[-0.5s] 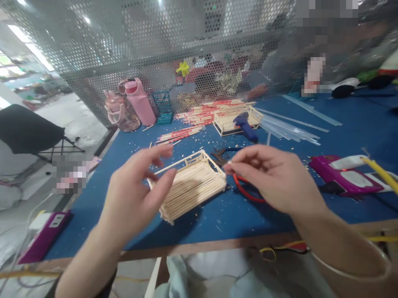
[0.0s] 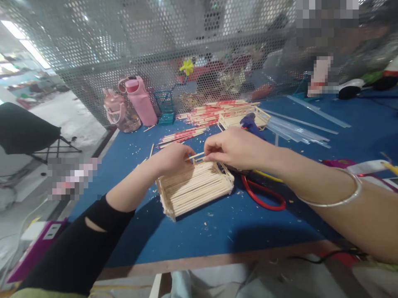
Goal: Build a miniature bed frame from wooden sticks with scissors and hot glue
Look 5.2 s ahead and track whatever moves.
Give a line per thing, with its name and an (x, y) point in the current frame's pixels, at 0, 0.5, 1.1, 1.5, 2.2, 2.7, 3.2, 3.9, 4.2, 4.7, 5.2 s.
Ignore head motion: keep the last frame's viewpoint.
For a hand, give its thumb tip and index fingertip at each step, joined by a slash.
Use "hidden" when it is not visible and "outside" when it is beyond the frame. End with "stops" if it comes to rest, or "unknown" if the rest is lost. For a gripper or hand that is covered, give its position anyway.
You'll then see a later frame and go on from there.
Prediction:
wooden stick bed frame: (195, 186) (194, 179) (191, 183) (192, 185) (190, 182) (188, 182) (197, 187) (198, 188) (198, 191) stops
short wooden stick piece: (205, 156) (222, 119) (200, 157) (197, 158) hidden hidden hidden hidden hidden hidden hidden
left hand: (190, 166)/(192, 167) (183, 158)/(184, 162) (196, 168)/(191, 167) (202, 166)/(194, 167) (198, 164)/(193, 168) (195, 163)/(185, 169) (208, 167)/(197, 168) (154, 136)/(164, 139) (171, 150)/(182, 171) (168, 153)/(182, 164) (169, 153)/(167, 172)
right hand: (207, 157)/(212, 159) (221, 120)/(225, 125) (205, 160)/(204, 164) (202, 166)/(200, 168) (215, 152)/(220, 152) (235, 124)/(236, 138) (214, 171)/(204, 163) (208, 169)/(215, 170) (210, 169)/(218, 170) (213, 170)/(214, 172) (203, 170)/(212, 173)

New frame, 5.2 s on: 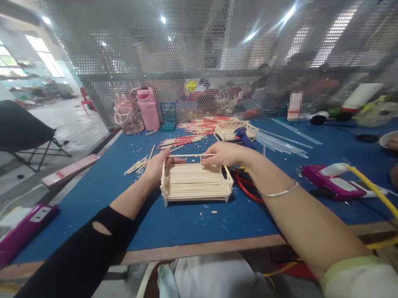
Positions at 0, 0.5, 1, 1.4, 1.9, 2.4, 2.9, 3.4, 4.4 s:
wooden stick bed frame: (196, 180) (191, 172) (194, 173) stops
scissors with red and yellow handles: (244, 180) (244, 180) (246, 177) (243, 177) (286, 186) (268, 220) (259, 221) (254, 230) (259, 246)
short wooden stick piece: hidden hidden hidden hidden hidden hidden (221, 216) (218, 204) (229, 217)
left hand: (172, 148)/(169, 163) (166, 146)/(177, 157) (187, 159)/(189, 160) (204, 169)/(206, 173) (191, 147)/(195, 164) (233, 226)/(240, 231) (224, 215)/(225, 221) (219, 204)/(218, 226) (230, 213)/(217, 237)
right hand: (202, 165)/(209, 169) (226, 115)/(222, 132) (242, 177)/(245, 173) (247, 184)/(241, 171) (265, 189)/(264, 176) (242, 217)/(241, 200) (245, 220)/(234, 199) (240, 270)/(229, 220) outside/(247, 239)

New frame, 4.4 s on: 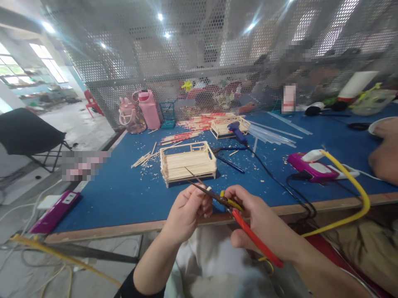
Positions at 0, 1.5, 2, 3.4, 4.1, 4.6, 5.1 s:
scissors with red and yellow handles: (233, 211) (231, 201) (229, 201) (250, 176) stops
short wooden stick piece: (208, 190) (208, 183) (212, 187) (203, 190) (203, 151) (198, 145) (195, 150)
left hand: (206, 185)/(202, 205) (211, 177)/(207, 195) (209, 184)/(217, 199) (199, 181)/(201, 199) (203, 140)/(200, 161) (188, 156)/(201, 143) (193, 152)/(202, 135)
right hand: (223, 248)/(225, 207) (212, 222)/(219, 189) (224, 228)/(218, 198) (244, 169)/(257, 177) (198, 153)/(199, 155) (201, 147)/(200, 151) (196, 147)/(196, 149)

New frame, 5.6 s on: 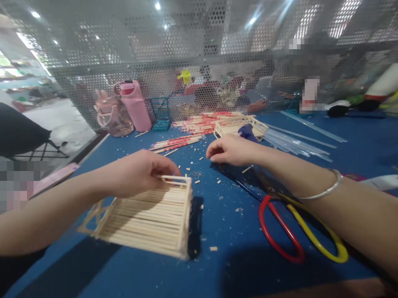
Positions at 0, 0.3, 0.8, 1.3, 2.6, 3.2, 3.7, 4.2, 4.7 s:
wooden stick bed frame: (146, 217) (145, 216) (157, 210) (179, 207) (178, 206) (178, 206) (182, 204) (177, 194) (179, 193)
short wooden stick piece: (190, 171) (187, 176) (187, 174) (188, 173) (189, 173) (189, 173) (190, 175) (190, 175) (195, 181)
left hand: (171, 186)/(179, 185) (168, 188)/(176, 188) (179, 182)/(187, 175) (187, 177)/(195, 161) (197, 178)/(197, 171) (192, 177)/(204, 151) (182, 171)/(192, 147) (149, 213)/(177, 201) (199, 193)/(195, 189)
right hand: (214, 161)/(209, 162) (202, 188)/(194, 180) (192, 176)/(186, 176) (189, 174)/(191, 175) (196, 179)/(195, 177) (200, 179)/(195, 177) (200, 162)/(196, 165) (200, 189)/(206, 192) (201, 184)/(206, 192)

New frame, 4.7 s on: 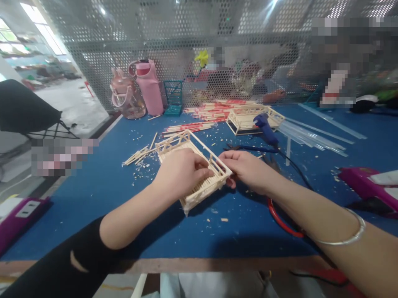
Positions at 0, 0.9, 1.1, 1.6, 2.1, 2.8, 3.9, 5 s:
scissors with red and yellow handles: (281, 203) (281, 203) (281, 203) (281, 203) (281, 203) (281, 203) (281, 203) outside
short wooden stick piece: (210, 160) (212, 158) (213, 160) (213, 160) (213, 160) (213, 159) (310, 294) (348, 240)
left hand: (212, 171)/(208, 169) (217, 167)/(213, 160) (217, 169)/(217, 164) (216, 168)/(216, 165) (216, 166)/(217, 164) (210, 162)/(214, 165) (294, 267)/(283, 293) (327, 221)/(297, 239)
right hand: (215, 164)/(220, 170) (211, 174)/(215, 170) (209, 173)/(213, 168) (212, 168)/(213, 169) (219, 165)/(212, 169) (217, 164)/(210, 168) (283, 277)/(283, 296) outside/(295, 269)

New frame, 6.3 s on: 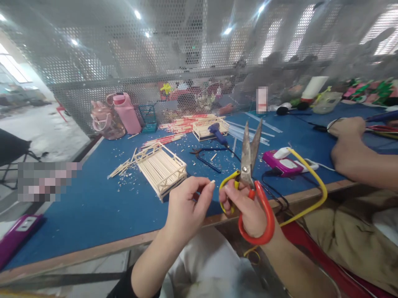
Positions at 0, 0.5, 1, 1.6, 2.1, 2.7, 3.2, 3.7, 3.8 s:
scissors with red and yellow handles: (248, 189) (238, 186) (239, 181) (234, 180) (216, 201) (220, 199) (273, 176) (237, 150) (235, 150)
short wooden stick piece: (213, 182) (211, 191) (210, 191) (203, 183) (201, 172) (203, 178) (142, 172) (165, 153) (168, 154)
left hand: (212, 185)/(213, 189) (216, 194)/(217, 192) (208, 191)/(209, 189) (202, 183)/(203, 198) (200, 171)/(200, 190) (201, 179)/(200, 199) (139, 168)/(140, 187) (164, 154)/(168, 158) (167, 157)/(171, 160)
right hand: (222, 184)/(225, 197) (213, 187)/(217, 190) (210, 187)/(217, 187) (211, 182)/(213, 187) (208, 213)/(198, 205) (213, 194)/(217, 210) (258, 179)/(271, 188) (228, 138)/(244, 142) (223, 139)/(233, 143)

